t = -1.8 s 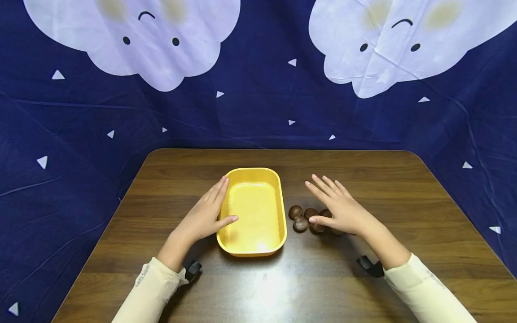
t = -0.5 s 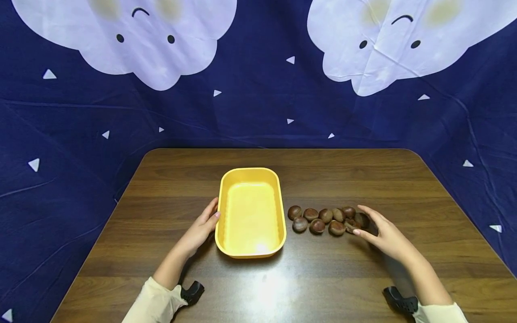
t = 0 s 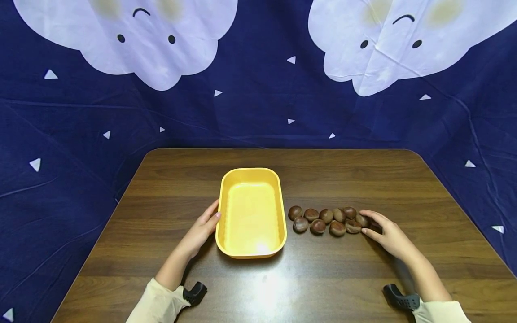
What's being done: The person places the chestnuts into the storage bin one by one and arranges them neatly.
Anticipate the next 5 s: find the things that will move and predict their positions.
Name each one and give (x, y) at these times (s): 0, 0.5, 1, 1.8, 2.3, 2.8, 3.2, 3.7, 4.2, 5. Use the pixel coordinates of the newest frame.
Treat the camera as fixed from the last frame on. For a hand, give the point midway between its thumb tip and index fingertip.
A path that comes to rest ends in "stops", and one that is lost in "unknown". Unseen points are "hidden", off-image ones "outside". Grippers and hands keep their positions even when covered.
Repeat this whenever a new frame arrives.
brown chestnut: (362, 220) (362, 219) (363, 217) (333, 195) (288, 198) (254, 214) (237, 230) (238, 242) stops
right hand: (362, 221) (363, 220) (364, 217) (335, 196) (288, 200) (254, 216) (237, 232) (239, 245) (239, 246) (239, 218)

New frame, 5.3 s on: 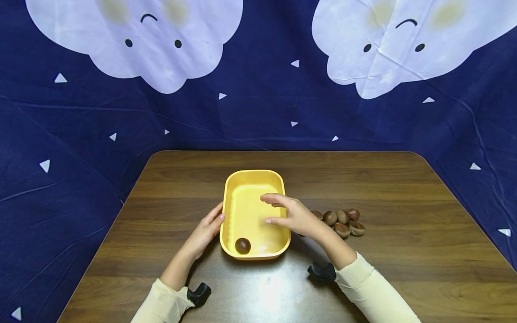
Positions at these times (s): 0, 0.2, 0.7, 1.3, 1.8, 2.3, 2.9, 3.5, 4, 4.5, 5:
brown chestnut: (356, 229) (356, 229) (356, 229) (356, 229) (356, 229) (357, 228) (358, 226) (354, 220) (331, 211) (302, 209) (273, 212)
right hand: (264, 210) (280, 207) (312, 207) (342, 211) (357, 222) (355, 228) (357, 227) (355, 220) (331, 212) (300, 210) (272, 214)

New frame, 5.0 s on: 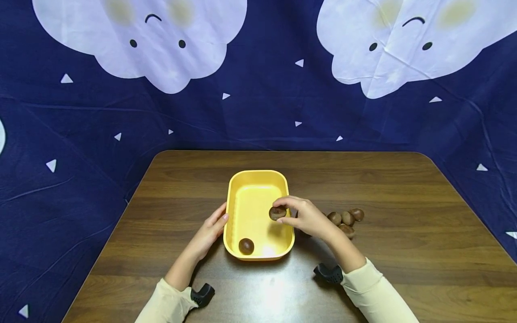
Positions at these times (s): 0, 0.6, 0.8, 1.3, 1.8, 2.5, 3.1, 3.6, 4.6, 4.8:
brown chestnut: (277, 213) (253, 219) (248, 222) (244, 225) (243, 232) stops
right hand: (276, 214) (251, 221) (246, 224) (241, 229) (244, 233) (240, 221) (245, 210) (276, 206) (326, 219) (334, 221)

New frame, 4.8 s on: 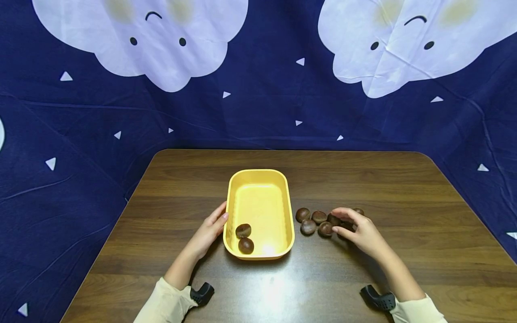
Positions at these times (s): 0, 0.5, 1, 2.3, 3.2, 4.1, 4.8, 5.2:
brown chestnut: (346, 231) (346, 231) (345, 230) (326, 217) (273, 208) (245, 215) stops
right hand: (334, 221) (347, 230) (344, 231) (326, 220) (272, 210) (243, 217) (244, 220) (243, 213)

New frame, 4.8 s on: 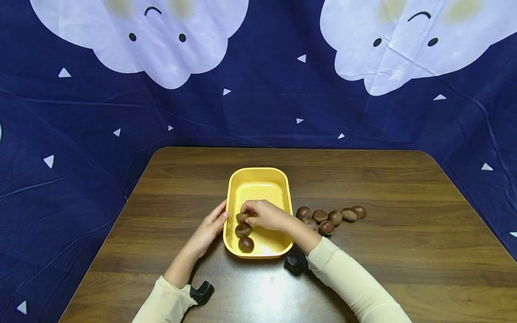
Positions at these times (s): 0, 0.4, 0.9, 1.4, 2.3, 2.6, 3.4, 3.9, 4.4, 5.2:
brown chestnut: (326, 228) (326, 228) (326, 228) (326, 228) (326, 228) (326, 228) (325, 227) (312, 214) (281, 203) (247, 202)
right hand: (244, 219) (243, 211) (252, 199) (286, 193) (322, 218) (326, 226) (324, 227) (311, 214) (279, 203) (244, 202)

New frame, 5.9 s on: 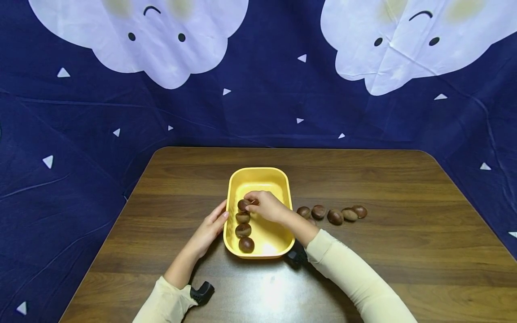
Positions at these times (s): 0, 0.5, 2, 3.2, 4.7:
brown chestnut: (308, 226) (308, 226) (308, 226) (310, 219) (255, 189)
right hand: (244, 205) (246, 202) (300, 208) (308, 218) (253, 188)

